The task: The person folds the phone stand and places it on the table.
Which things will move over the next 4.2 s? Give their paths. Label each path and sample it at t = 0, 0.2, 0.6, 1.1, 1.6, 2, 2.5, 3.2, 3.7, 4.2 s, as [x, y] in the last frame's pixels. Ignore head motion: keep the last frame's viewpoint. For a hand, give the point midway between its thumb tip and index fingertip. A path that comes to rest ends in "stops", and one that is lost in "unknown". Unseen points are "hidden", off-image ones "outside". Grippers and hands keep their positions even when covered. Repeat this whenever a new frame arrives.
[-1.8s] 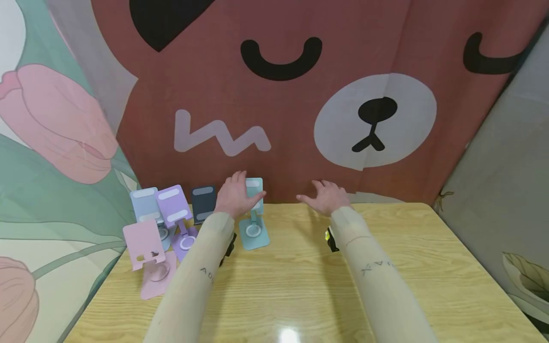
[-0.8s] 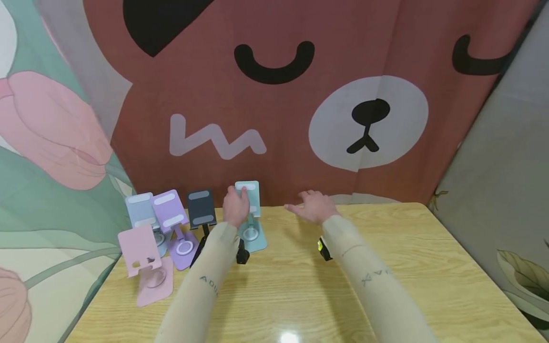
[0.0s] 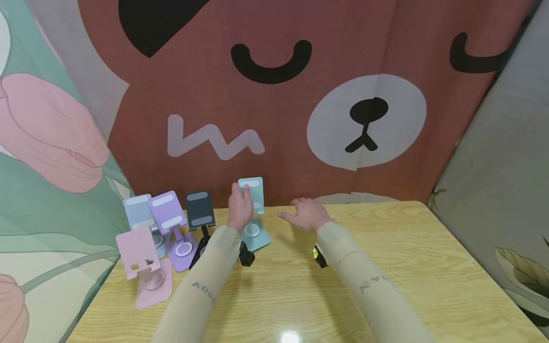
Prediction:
teal phone stand: [254, 213] [255, 212] [257, 208] [260, 201] [272, 199] [277, 198] [279, 198] [281, 198] [285, 200] [288, 201]
left hand: [248, 186] [249, 183] [250, 178] [253, 170] [266, 167] [270, 165] [273, 166] [278, 168] [279, 170] [282, 182]
right hand: [287, 209] [288, 207] [287, 205] [284, 205] [281, 212] [282, 200] [280, 204] [286, 202] [291, 197] [295, 194]

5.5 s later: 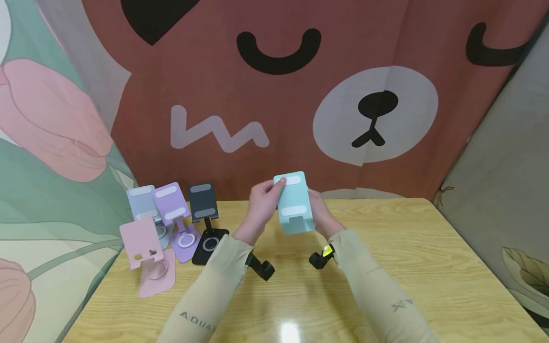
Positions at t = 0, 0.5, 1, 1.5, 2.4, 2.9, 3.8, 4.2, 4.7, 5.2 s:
left hand: [288, 184] [279, 186] [285, 185] [279, 183] [276, 185] [278, 188] stops
right hand: [296, 191] [297, 188] [297, 181] [296, 175] [291, 182] [295, 183] [293, 187] [293, 189] [293, 190] [303, 189]

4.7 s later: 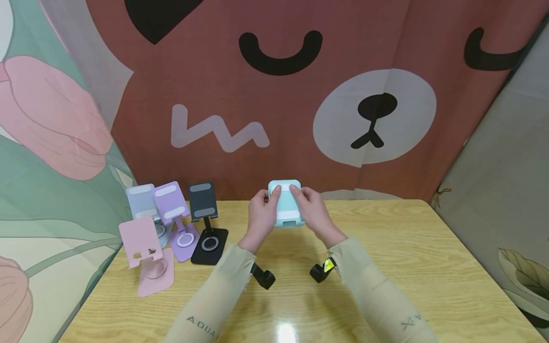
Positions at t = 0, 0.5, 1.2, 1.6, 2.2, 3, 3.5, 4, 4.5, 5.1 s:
teal phone stand: [287, 203] [295, 202] [319, 201] [335, 201] [360, 205] [395, 226] [397, 233] stops
left hand: [280, 192] [280, 191] [250, 185] [224, 180] [196, 185] [193, 193] [195, 193] stops
right hand: [293, 190] [303, 189] [329, 188] [347, 190] [373, 194] [408, 216] [411, 222] [407, 230] [412, 234] [412, 235]

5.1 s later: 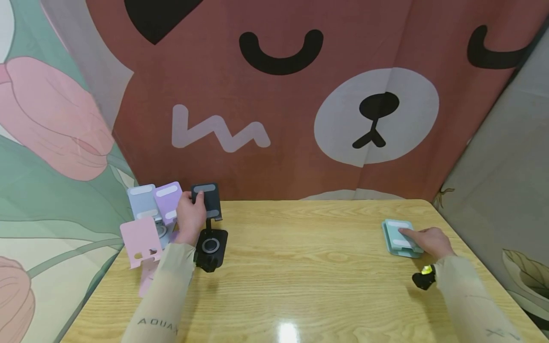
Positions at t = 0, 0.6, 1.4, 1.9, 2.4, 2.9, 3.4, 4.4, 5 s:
black phone stand: [209, 222] [215, 217] [221, 215] [230, 216] [237, 214] [253, 213] [265, 215] [285, 220] [291, 219]
left hand: [200, 194] [205, 190] [214, 184] [219, 183] [229, 182] [242, 179] [256, 180] [277, 183] [284, 184]
right hand: [414, 235] [415, 234] [398, 211] [373, 208] [339, 211] [312, 215] [294, 222] [297, 223] [303, 223]

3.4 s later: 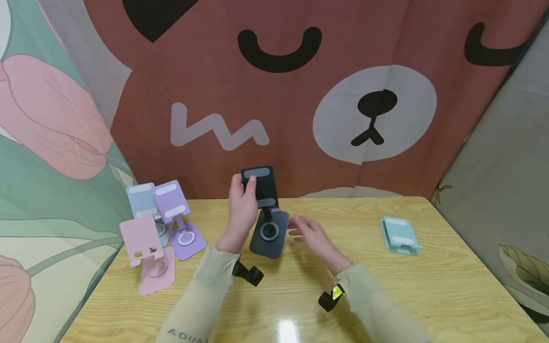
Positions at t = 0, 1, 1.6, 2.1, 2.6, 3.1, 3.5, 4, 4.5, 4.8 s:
black phone stand: [266, 211] [285, 217] [291, 216] [297, 214] [298, 218] [299, 221] [298, 221] [299, 217] stops
left hand: [255, 178] [277, 180] [283, 182] [293, 187] [295, 196] [295, 200] [294, 199] stops
right hand: [294, 219] [297, 220] [302, 221] [308, 210] [307, 209] [306, 211] [305, 211] [307, 205] [308, 199] [309, 192]

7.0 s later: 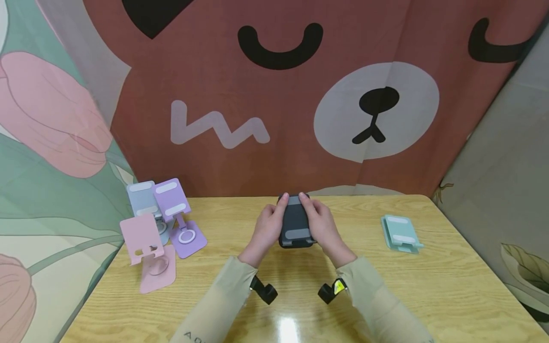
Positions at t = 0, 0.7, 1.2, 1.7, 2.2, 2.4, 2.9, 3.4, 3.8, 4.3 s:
black phone stand: [296, 221] [295, 222] [296, 223] [296, 225] [295, 226] [295, 226] [298, 227] [307, 224] [319, 223] [338, 223]
left hand: [287, 205] [287, 206] [287, 207] [287, 209] [287, 210] [287, 211] [287, 207] [277, 205] [260, 197] [188, 186]
right hand: [303, 201] [304, 203] [304, 205] [304, 207] [304, 207] [304, 208] [307, 208] [318, 207] [331, 207] [349, 209]

